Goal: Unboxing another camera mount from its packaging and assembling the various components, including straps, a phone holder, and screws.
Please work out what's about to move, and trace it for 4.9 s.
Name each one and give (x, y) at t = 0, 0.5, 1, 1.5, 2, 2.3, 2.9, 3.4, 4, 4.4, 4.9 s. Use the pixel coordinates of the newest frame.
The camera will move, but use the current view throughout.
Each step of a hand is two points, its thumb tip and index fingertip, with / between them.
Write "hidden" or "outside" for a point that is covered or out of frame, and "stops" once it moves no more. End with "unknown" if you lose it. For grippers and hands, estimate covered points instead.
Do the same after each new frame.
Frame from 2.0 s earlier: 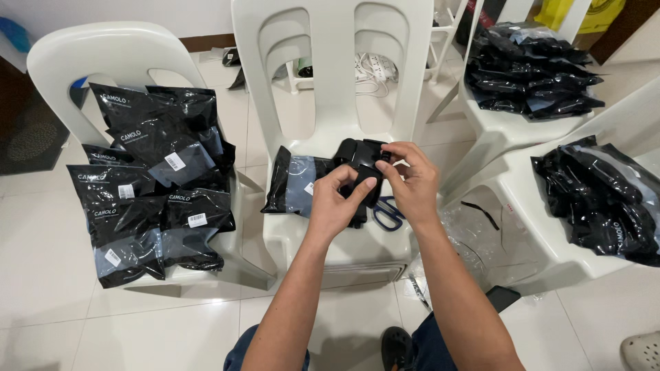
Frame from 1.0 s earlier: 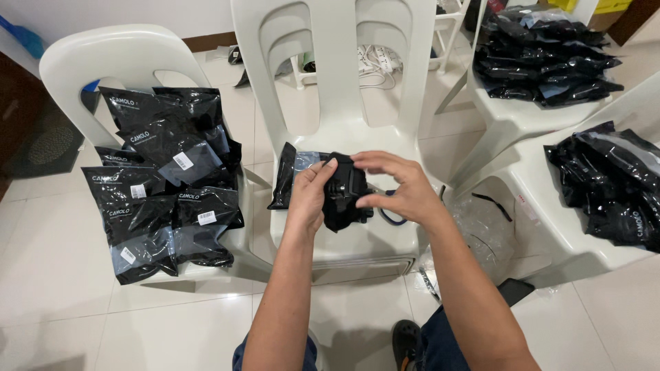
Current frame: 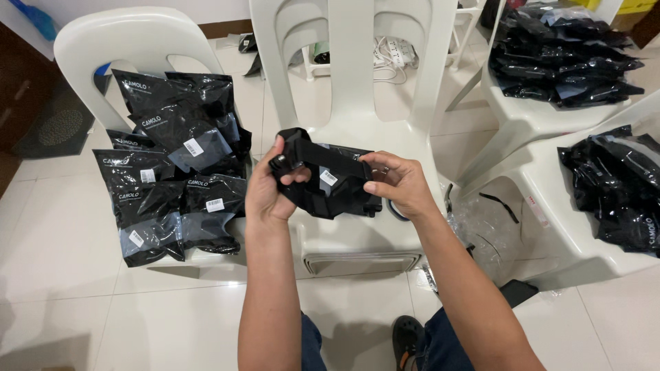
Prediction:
black head strap mount: (320, 175) (353, 167) (357, 180) (364, 181) (361, 168) (364, 158) (356, 161) (356, 162) (340, 167) (356, 158) (330, 148)
left hand: (283, 136)/(288, 154) (314, 142)/(336, 152) (356, 169)/(358, 164) (352, 157)/(356, 177) (350, 171)/(340, 178) (359, 178)/(335, 142) (328, 171)/(318, 129) (324, 175)/(316, 136) (307, 167)/(316, 149) (305, 163)/(299, 148) (282, 153)/(283, 159)
right hand: (362, 187)/(362, 159) (396, 147)/(389, 135) (362, 191)/(363, 151) (374, 169)/(379, 160) (400, 146)/(401, 146) (398, 146)/(405, 146) (391, 154)/(404, 165) (393, 156)/(406, 158) (368, 169)/(375, 176) (405, 159)/(416, 161) (354, 179)/(376, 178)

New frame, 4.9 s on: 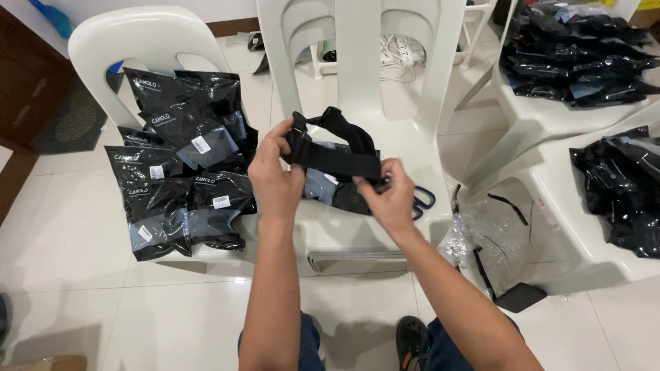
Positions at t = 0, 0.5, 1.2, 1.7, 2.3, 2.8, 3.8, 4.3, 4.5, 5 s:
black head strap mount: (334, 147) (330, 160) (345, 159) (333, 146) (330, 119) (331, 133) (351, 155) (370, 152) (379, 150) (373, 161)
left hand: (285, 151)/(286, 157) (283, 149)/(284, 168) (291, 166)/(296, 178) (297, 128)/(288, 124) (307, 69)/(323, 52) (289, 124)/(280, 108) (310, 156)/(315, 144) (367, 182)/(363, 135) (379, 176)/(371, 155) (359, 155)/(357, 165)
right hand: (358, 179)/(380, 178) (370, 181)/(383, 184) (391, 164)/(402, 174) (361, 169)/(380, 160) (342, 178)/(350, 168) (366, 156)/(378, 154) (392, 151)/(394, 151) (394, 156)/(386, 142) (397, 149)/(386, 141) (389, 156)/(381, 151)

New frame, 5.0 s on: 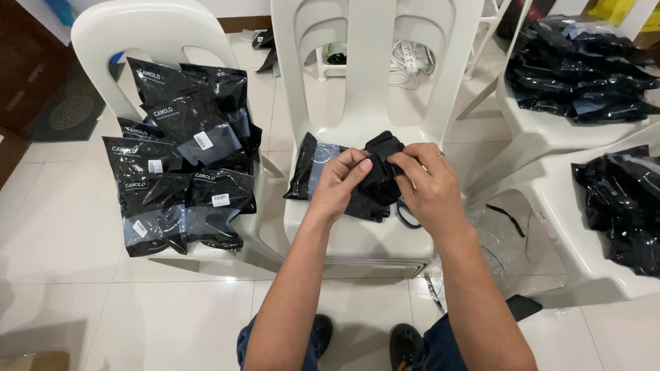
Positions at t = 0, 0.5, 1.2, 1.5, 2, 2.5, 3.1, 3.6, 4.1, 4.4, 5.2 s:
black head strap mount: (383, 168) (384, 169) (373, 166) (351, 152) (326, 178) (325, 172) (346, 154) (321, 162) (339, 172) (346, 183) (328, 166)
left hand: (368, 161)/(366, 171) (369, 165)/(365, 178) (355, 160)/(381, 172) (309, 165)/(322, 154) (288, 153)/(284, 135) (264, 145)/(261, 130) (302, 162)/(283, 143) (281, 141)/(329, 127) (349, 153)/(357, 148) (355, 162)/(357, 170) (298, 144)/(349, 139)
right hand: (400, 164)/(392, 158) (403, 165)/(398, 157) (399, 164)/(394, 154) (409, 163)/(400, 149) (366, 176)/(360, 156) (381, 175)/(374, 151) (395, 164)/(383, 149) (372, 169)/(363, 161) (344, 186)/(361, 143) (360, 182)/(366, 176) (377, 166)/(381, 151)

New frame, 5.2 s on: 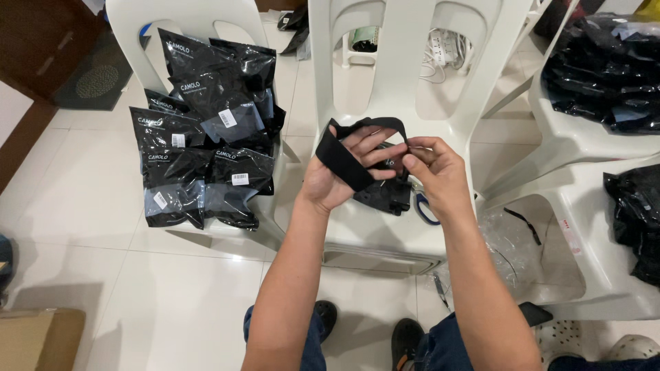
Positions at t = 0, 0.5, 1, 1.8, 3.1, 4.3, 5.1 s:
black head strap mount: (356, 153) (368, 159) (381, 186) (361, 158) (406, 138) (370, 168) (383, 149)
left hand: (329, 127)/(382, 127) (329, 129)/(386, 139) (350, 184)/(413, 163) (377, 171)/(380, 120) (305, 142)/(342, 127) (327, 131)/(333, 115) (322, 131)/(336, 132)
right hand: (406, 157)/(410, 141) (431, 147)/(430, 140) (440, 143)/(445, 137) (380, 177)/(397, 137) (471, 151)/(456, 142) (426, 159)/(423, 143) (437, 149)/(426, 133)

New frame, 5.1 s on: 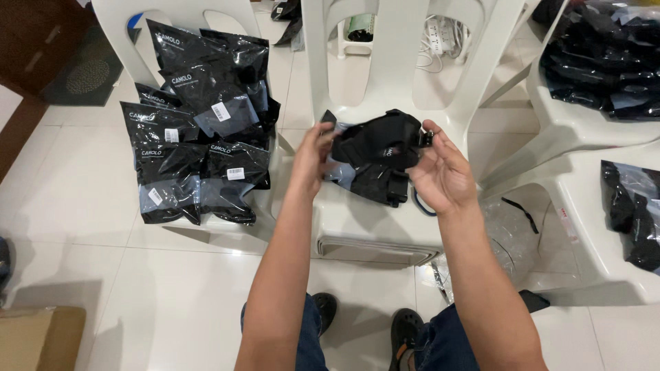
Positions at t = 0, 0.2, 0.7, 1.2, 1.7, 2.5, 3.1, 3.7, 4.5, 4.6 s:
black head strap mount: (379, 141) (396, 123) (335, 126) (323, 128) (326, 119) (342, 121) (348, 125) (355, 130) stops
black phone holder clamp: (397, 188) (397, 188) (397, 188) (399, 190) (413, 156) (425, 150) (451, 140) (437, 146) (438, 152) (438, 152)
left hand: (318, 124)/(332, 125) (358, 135)/(365, 173) (350, 130)/(342, 128) (340, 134)/(330, 130) (348, 130)/(345, 111) (373, 145)/(361, 112) (378, 160)/(366, 124) (395, 166)/(378, 137) (383, 177)/(371, 146) (383, 177)/(371, 145)
right hand: (435, 140)/(424, 124) (443, 136)/(415, 118) (412, 159)/(410, 141) (404, 179)/(404, 163) (416, 147)/(430, 128) (418, 175)/(435, 120) (427, 154)/(458, 125) (411, 163)/(437, 128) (416, 169)/(435, 137) (416, 169)/(434, 137)

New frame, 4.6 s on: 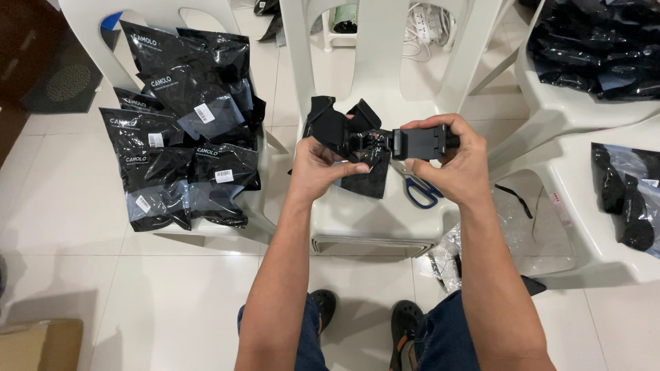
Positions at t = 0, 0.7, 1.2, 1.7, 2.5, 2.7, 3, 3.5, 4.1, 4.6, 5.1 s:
black head strap mount: (339, 127) (351, 133) (374, 184) (371, 193) (374, 186) (374, 185) (372, 184) (382, 185) (353, 199) (324, 201) (335, 202)
black phone holder clamp: (423, 143) (433, 127) (431, 131) (419, 137) (430, 132) (434, 128) (431, 127) (442, 122) (382, 125) (335, 127) (325, 121)
left hand: (371, 171)/(357, 139) (370, 176)/(347, 179) (390, 170)/(391, 147) (386, 185)/(389, 162) (395, 185)/(399, 140) (390, 195)/(402, 145) (389, 173)/(392, 146) (395, 163)/(399, 152) (349, 167)/(352, 125) (319, 162)/(337, 138) (314, 165)/(342, 129)
right hand: (404, 161)/(421, 127) (418, 137)/(437, 105) (424, 142)/(434, 100) (411, 150)/(412, 110) (419, 143)/(427, 99) (426, 139)/(436, 98) (420, 138)/(431, 99) (431, 135)/(445, 94) (386, 139)/(383, 104) (358, 139)/(353, 128) (374, 163)/(373, 161)

